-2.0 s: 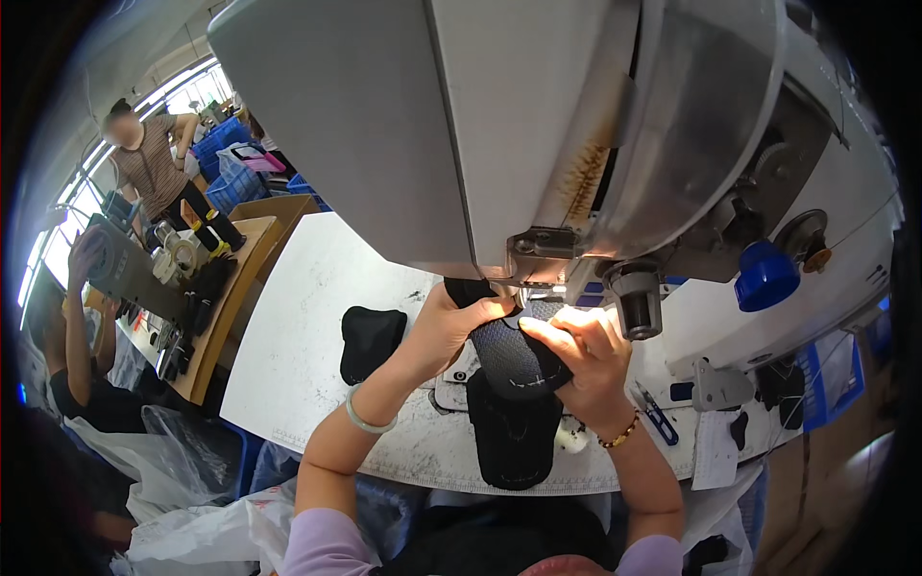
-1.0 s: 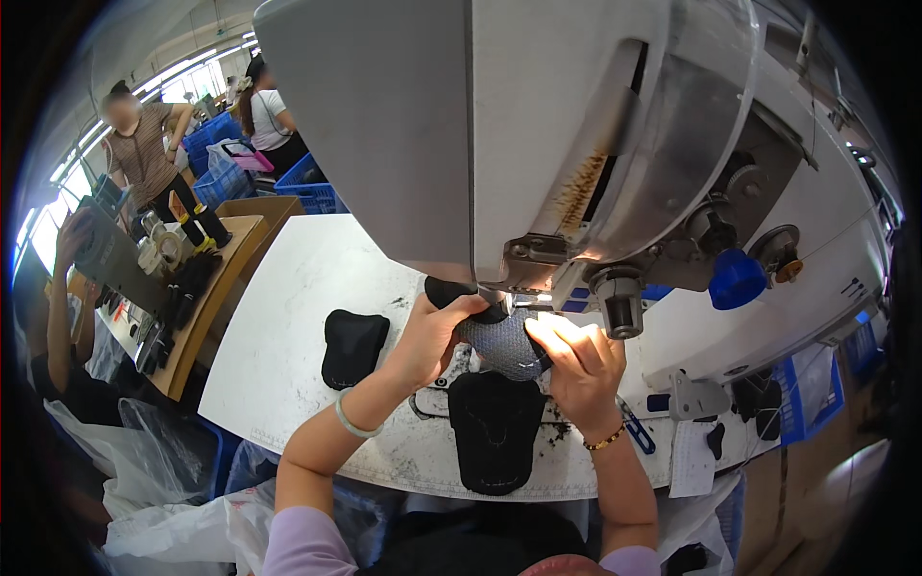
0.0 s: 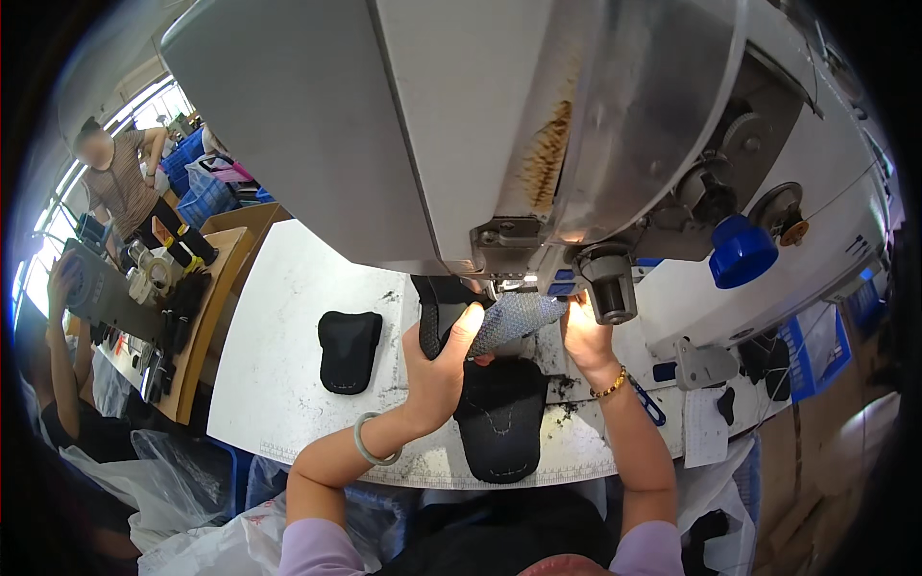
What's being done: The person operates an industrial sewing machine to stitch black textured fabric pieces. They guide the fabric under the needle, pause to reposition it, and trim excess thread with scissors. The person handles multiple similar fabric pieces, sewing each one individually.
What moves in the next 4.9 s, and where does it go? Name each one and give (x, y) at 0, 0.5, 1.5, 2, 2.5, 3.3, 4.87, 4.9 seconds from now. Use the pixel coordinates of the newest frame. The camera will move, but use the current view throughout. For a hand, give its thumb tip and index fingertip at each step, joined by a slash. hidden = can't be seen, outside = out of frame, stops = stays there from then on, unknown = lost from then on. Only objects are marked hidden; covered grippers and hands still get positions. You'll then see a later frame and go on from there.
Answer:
left hand: (473, 309)/(485, 318) (457, 296)/(464, 279) (458, 313)/(468, 312) (466, 348)/(479, 316) (482, 350)/(501, 332) (468, 327)/(489, 306) (464, 334)/(486, 311) (464, 334)/(484, 311)
right hand: (559, 291)/(550, 271) (561, 286)/(554, 270) (536, 338)/(524, 332) (534, 335)/(522, 330) (538, 339)/(523, 334) (520, 336)/(503, 321) (520, 325)/(518, 309) (521, 322)/(520, 304)

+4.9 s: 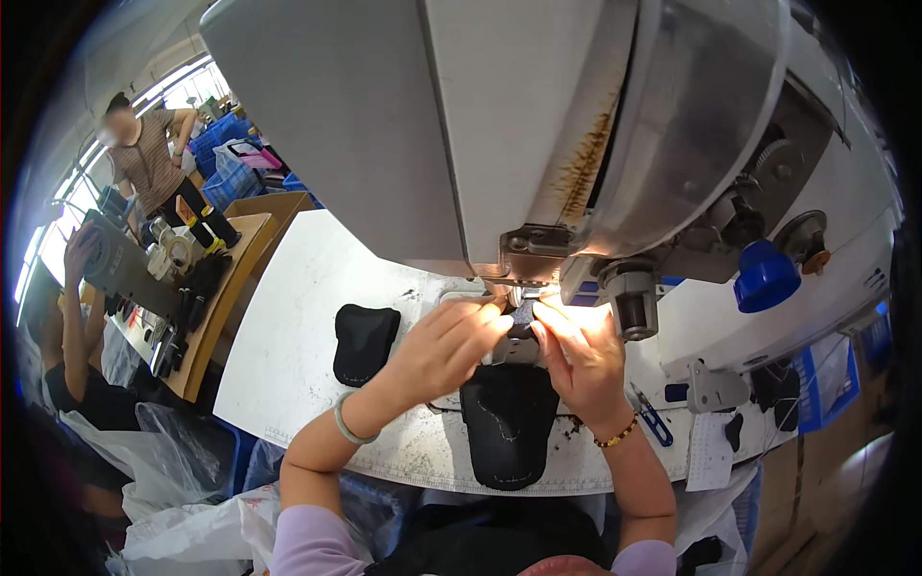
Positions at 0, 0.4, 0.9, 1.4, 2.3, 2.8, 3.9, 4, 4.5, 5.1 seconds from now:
black mesh shoe tongue with patch: (523, 311) (497, 320) (520, 336) (525, 323) (523, 307) (518, 308) (486, 346) (489, 347) (522, 358) (533, 353)
left hand: (483, 338)/(507, 317) (477, 333)/(500, 301) (477, 355)/(505, 324) (486, 342)/(512, 311) (474, 321)/(493, 300) (468, 319)/(496, 299) (482, 313)/(496, 289) (482, 315)/(495, 295) (507, 339)/(509, 327) (516, 334)/(519, 328)
right hand: (542, 331)/(542, 312) (542, 331)/(538, 317) (521, 373)/(525, 363) (540, 367)/(535, 355) (537, 341)/(536, 324) (534, 335)/(538, 315) (526, 365)/(511, 350) (526, 368)/(513, 353) (558, 354)/(558, 337) (573, 345)/(560, 326)

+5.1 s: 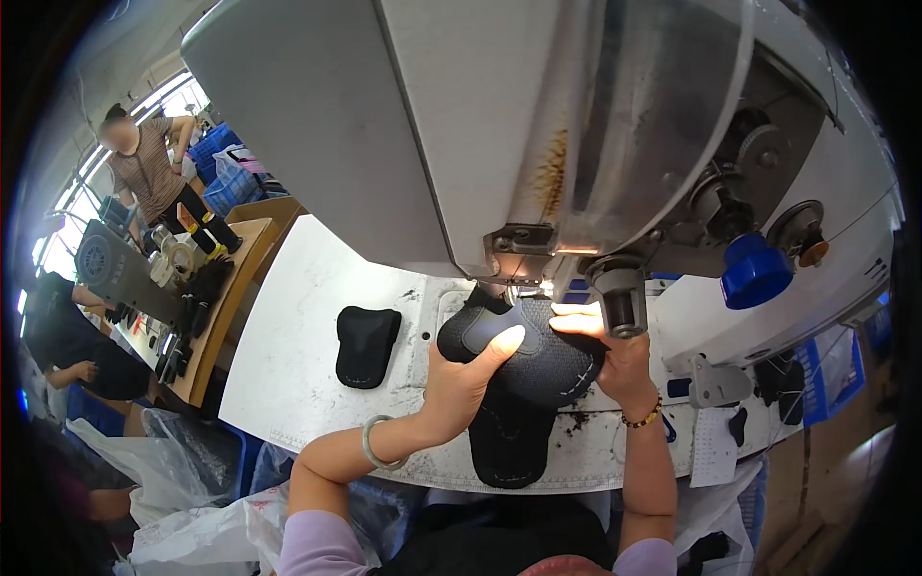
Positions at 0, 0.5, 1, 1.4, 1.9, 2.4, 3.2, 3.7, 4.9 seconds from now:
black mesh shoe tongue with patch: (530, 351) (516, 341) (503, 331) (511, 319) (362, 334) (364, 344) stops
black mesh shoe tongue: (510, 439) (510, 439) (510, 439) (510, 439) (510, 439) (510, 439) (508, 393) (504, 389) (495, 385)
black T-shaped patch: (603, 336) (603, 336) (603, 336) (603, 336) (603, 336) (601, 336) (519, 379) (508, 368) (496, 362)
left hand: (513, 333)/(516, 326) (498, 308)/(497, 296) (486, 293)/(498, 288) (498, 284)/(508, 278) (342, 316)/(347, 321) (476, 410)/(473, 365) (483, 352)/(497, 337) (502, 364)/(511, 364) (488, 351)/(502, 350)
right hand: (572, 342)/(558, 324) (585, 337)/(555, 323) (556, 345)/(541, 331) (583, 330)/(575, 323) (631, 292)/(635, 269) (612, 337)/(613, 318) (533, 389)/(533, 359) (529, 367)/(551, 344) (556, 384)/(529, 388)

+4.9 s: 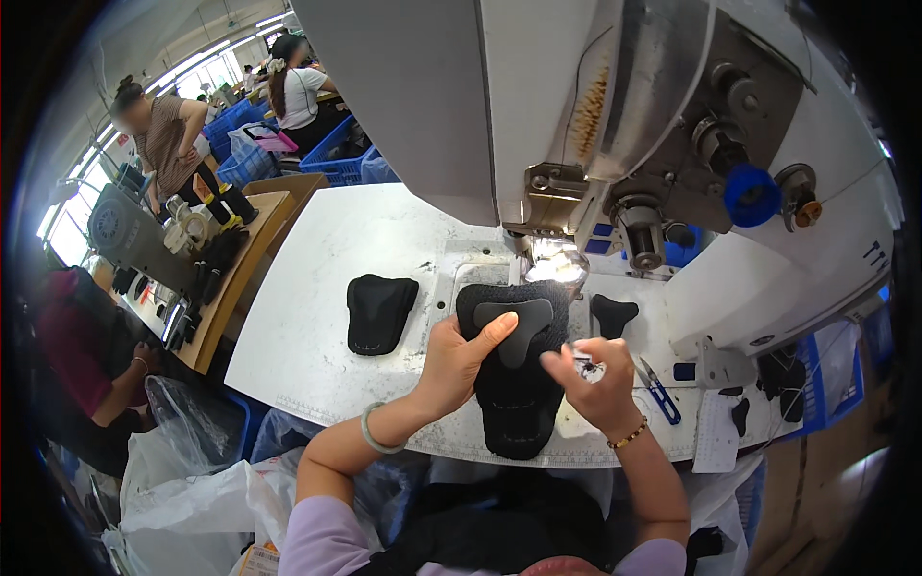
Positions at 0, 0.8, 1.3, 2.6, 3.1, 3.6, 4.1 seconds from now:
black mesh shoe tongue: (513, 346) (521, 303) (529, 312) (527, 293) stops
black T-shaped patch: (514, 324) (519, 274) (526, 276) (509, 260) (494, 265) (490, 278) (502, 283)
left hand: (507, 313)/(519, 316) (508, 245)/(520, 250) (518, 260)/(520, 260) (505, 255)/(519, 262) (509, 262)/(520, 267) (467, 274)/(490, 282) (508, 264)/(512, 253)
right hand: (569, 354)/(544, 352) (548, 324)/(535, 281) (548, 324)/(542, 288) (588, 312)/(566, 290) (594, 302)/(590, 286) (590, 272)/(587, 264) (570, 313)/(554, 294)

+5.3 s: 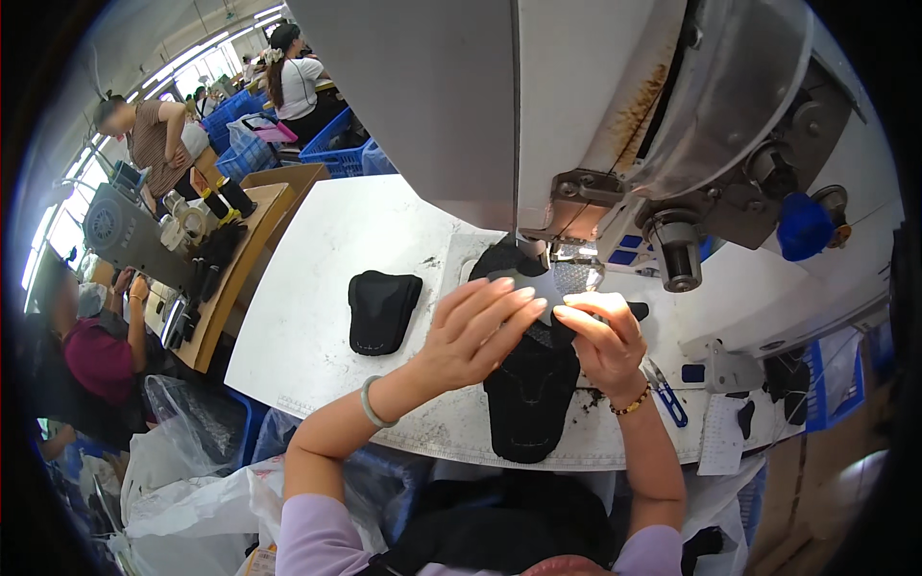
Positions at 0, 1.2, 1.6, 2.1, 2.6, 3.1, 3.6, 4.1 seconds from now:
black mesh shoe tongue: (536, 291) (538, 288) (539, 282) (542, 282) (549, 279) (548, 281) (535, 298) (550, 309)
black T-shaped patch: (529, 287) (535, 275) hidden hidden hidden (545, 278) (531, 297) (554, 306)
left hand: (508, 322)/(526, 305) (507, 292)/(533, 275) (507, 292)/(524, 268) (508, 287)/(523, 272) (514, 298)/(531, 278) (512, 306)/(537, 284) (498, 323)/(535, 285) (519, 330)/(545, 291)
right hand: (564, 323)/(556, 313) (568, 314)/(553, 296) (559, 306)/(561, 282) (559, 304)/(561, 282) (552, 316)/(553, 295) (559, 309)/(560, 292) (578, 303)/(579, 287) (563, 342)/(565, 331)

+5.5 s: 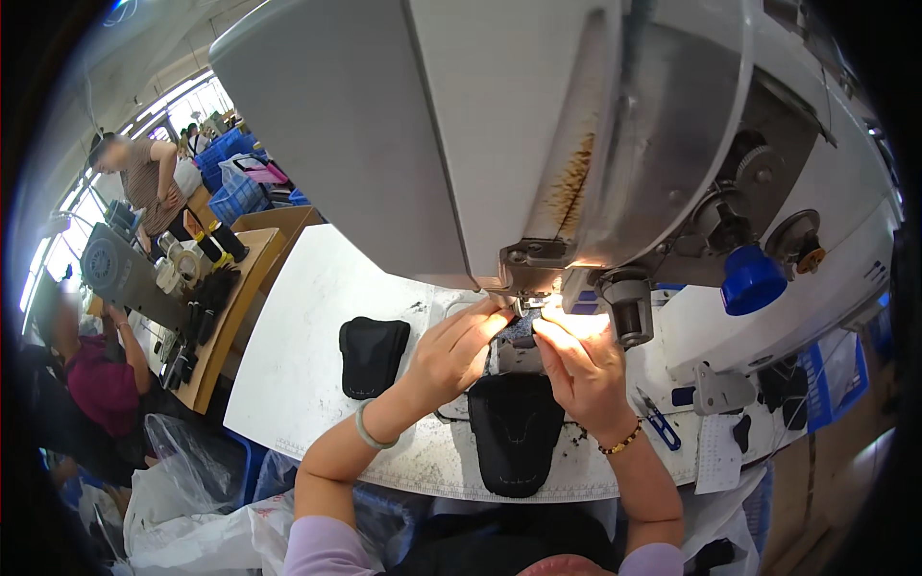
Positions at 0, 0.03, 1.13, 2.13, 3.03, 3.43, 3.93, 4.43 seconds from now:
black mesh shoe tongue: (519, 325) (518, 325) (490, 363) (518, 359) (535, 349) (517, 352) (516, 349) (401, 318)
black T-shaped patch: hidden hidden (489, 337) (506, 337) (510, 333) (506, 315) (504, 313) (398, 298)
left hand: (480, 331)/(502, 310) (481, 332)/(502, 310) (492, 319)/(507, 307) (504, 342)/(517, 337) (519, 338)/(526, 336) (498, 316)/(515, 314) (492, 305)/(507, 300) (384, 304)/(397, 301)
right hand: (545, 347)/(542, 330) (544, 346)/(541, 330) (531, 368)/(518, 354) (555, 365)/(552, 345) (567, 359)/(568, 336) (577, 356)/(556, 341) (576, 348)/(568, 340) (627, 306)/(629, 290)

